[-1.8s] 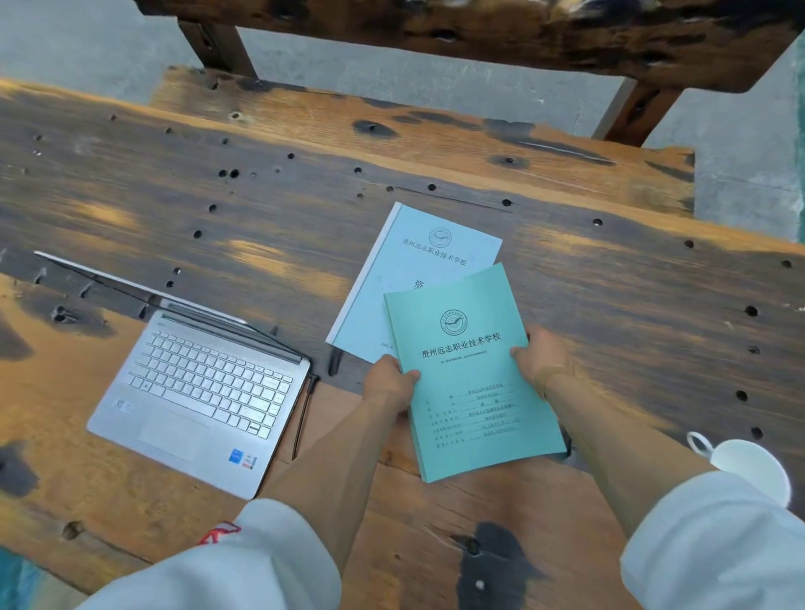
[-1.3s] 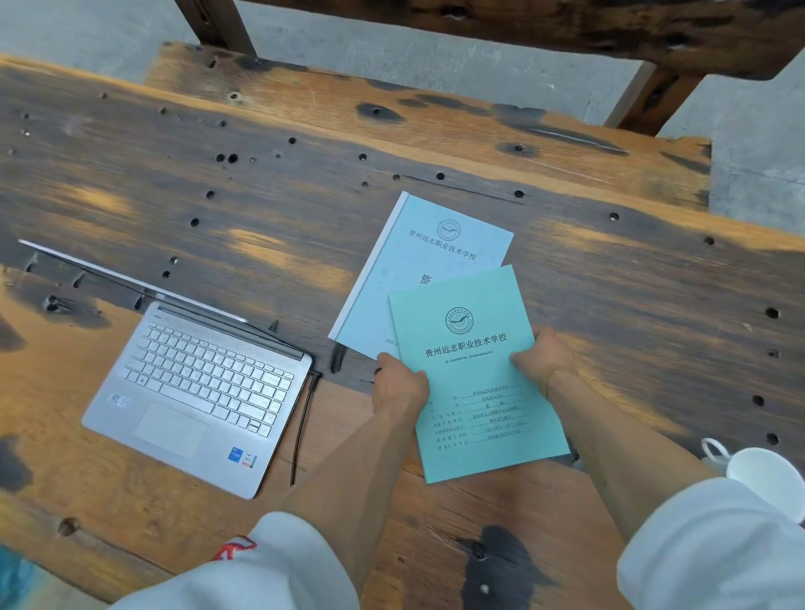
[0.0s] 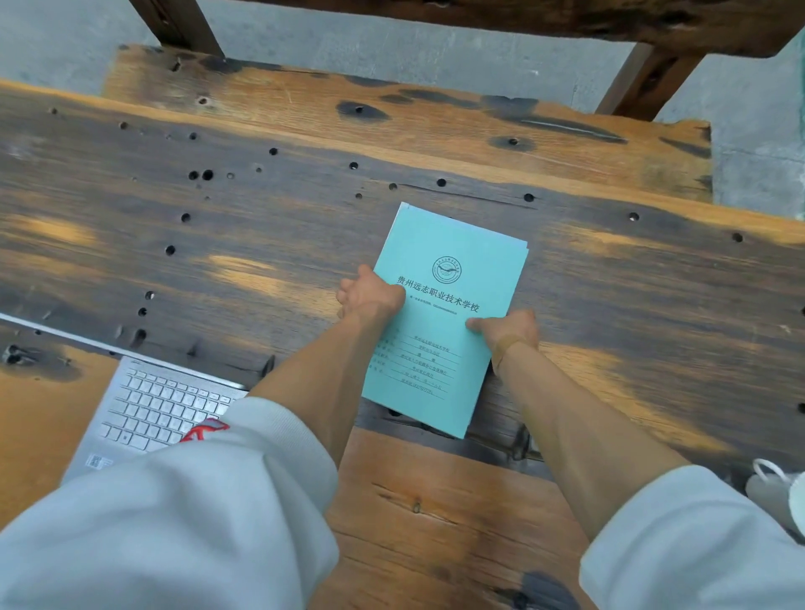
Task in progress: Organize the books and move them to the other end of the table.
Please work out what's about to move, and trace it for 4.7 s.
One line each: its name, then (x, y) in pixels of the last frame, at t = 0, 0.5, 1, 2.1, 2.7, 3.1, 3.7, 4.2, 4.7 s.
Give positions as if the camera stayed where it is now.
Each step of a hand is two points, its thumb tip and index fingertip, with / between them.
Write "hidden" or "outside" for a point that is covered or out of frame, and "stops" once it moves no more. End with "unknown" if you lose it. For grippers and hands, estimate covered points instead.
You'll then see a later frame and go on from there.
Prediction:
green booklet stack: (440, 319) (465, 365) (552, 528) outside outside outside outside outside outside
light blue booklet: hidden hidden (609, 413) (597, 605) outside outside (617, 544) hidden hidden
left hand: (392, 291)/(369, 279) (429, 335)/(411, 321) (469, 526)/(465, 464) outside/(477, 608) outside outside/(473, 609) outside/(445, 576) outside outside
right hand: (468, 320)/(501, 320) (497, 369)/(507, 358) (610, 567)/(631, 533) outside outside outside outside outside outside

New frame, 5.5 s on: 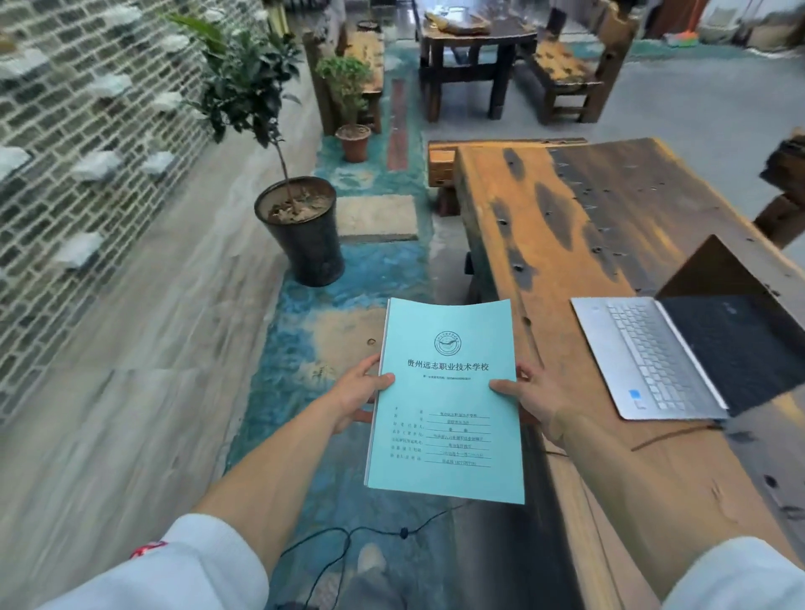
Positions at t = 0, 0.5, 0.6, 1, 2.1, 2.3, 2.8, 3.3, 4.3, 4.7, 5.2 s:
green booklet stack: (447, 397) (370, 349) (362, 338) (356, 297) (404, 192) (399, 176) (391, 139) (418, 126) (507, 102) (513, 113) (506, 140)
left hand: (391, 381)/(386, 357) (324, 348)/(318, 321) (318, 339)/(311, 315) (316, 299)/(306, 279) (374, 193)/(366, 185) (372, 178)/(367, 171) (372, 145)/(373, 139) (400, 128)/(400, 123) (497, 112)/(503, 111) (508, 123)/(513, 127) (500, 149)/(502, 149)
right hand: (490, 385)/(495, 372) (408, 326)/(416, 319) (402, 318)/(409, 311) (389, 280)/(396, 274) (430, 184)/(436, 183) (425, 169)/(431, 168) (419, 141)/(426, 141) (445, 126)/(453, 127) (530, 122)/(538, 126) (527, 142)/(536, 148) (514, 168)/(521, 174)

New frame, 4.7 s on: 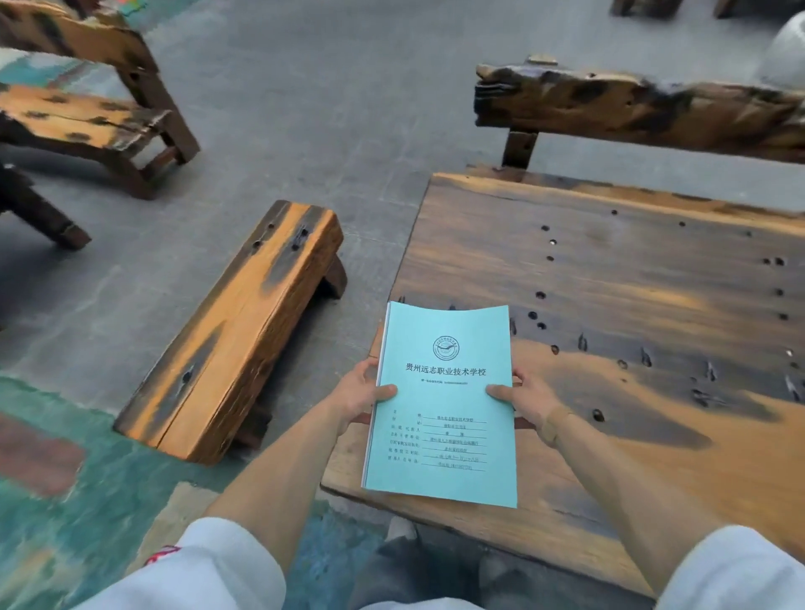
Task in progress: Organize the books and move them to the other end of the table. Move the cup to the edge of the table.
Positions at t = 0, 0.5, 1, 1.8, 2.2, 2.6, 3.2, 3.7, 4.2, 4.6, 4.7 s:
green booklet stack: (443, 401) (425, 410) (422, 400) (422, 401) (452, 413) (452, 413) hidden hidden hidden hidden hidden
left hand: (395, 389)/(381, 368) (385, 405)/(376, 393) (383, 391)/(380, 389) (390, 380)/(379, 370) (534, 401)/(522, 356) outside outside outside outside unknown
right hand: (488, 393)/(494, 377) (467, 416)/(476, 405) (467, 410)/(473, 404) (476, 410)/(484, 407) (612, 448)/(649, 423) outside unknown

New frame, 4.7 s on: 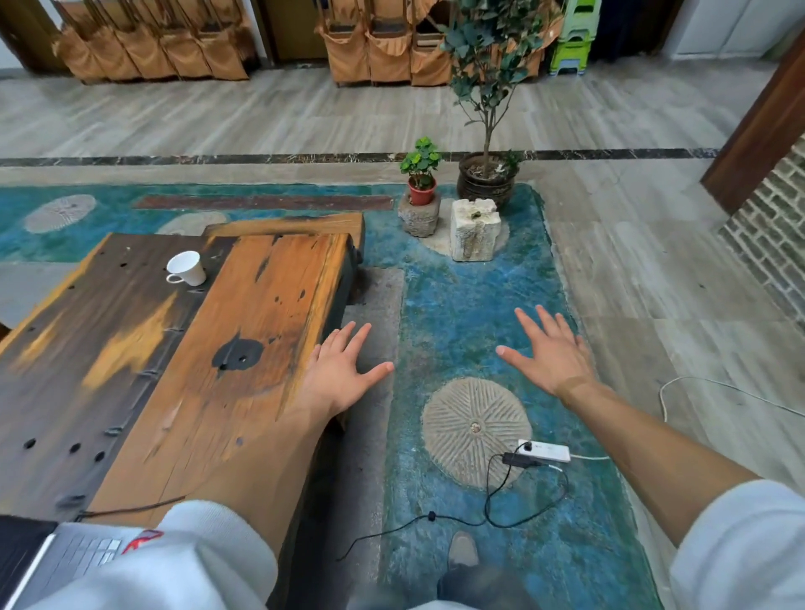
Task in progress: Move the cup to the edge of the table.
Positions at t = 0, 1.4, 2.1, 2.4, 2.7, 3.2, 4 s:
left hand: (390, 362)/(366, 323) (318, 191)/(301, 184) (262, 177)/(233, 180) (230, 196)/(197, 200) (194, 222)/(157, 232) (166, 255)/(129, 267) (179, 279)/(172, 283)
right hand: (499, 348)/(520, 310) (377, 173)/(388, 155) (299, 154)/(295, 142) (261, 164)/(251, 155) (222, 187)/(207, 177) (194, 226)/(174, 216) (197, 268)/(182, 262)

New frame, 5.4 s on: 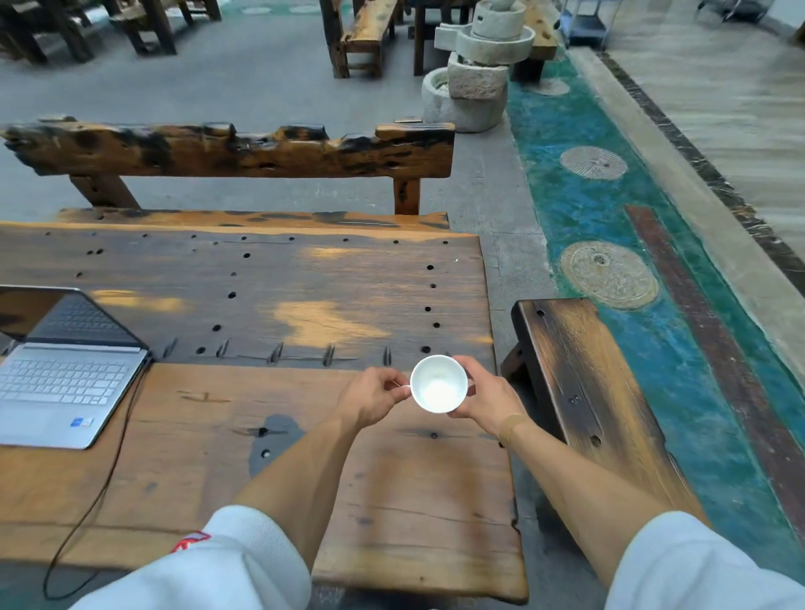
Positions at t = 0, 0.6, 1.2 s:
white cup: (439, 384) (493, 490) (495, 544)
left hand: (411, 391)/(407, 393) (457, 499)/(454, 498) (464, 548)/(458, 545)
right hand: (449, 417)/(449, 363) (506, 528)/(496, 461) (508, 590)/(503, 516)

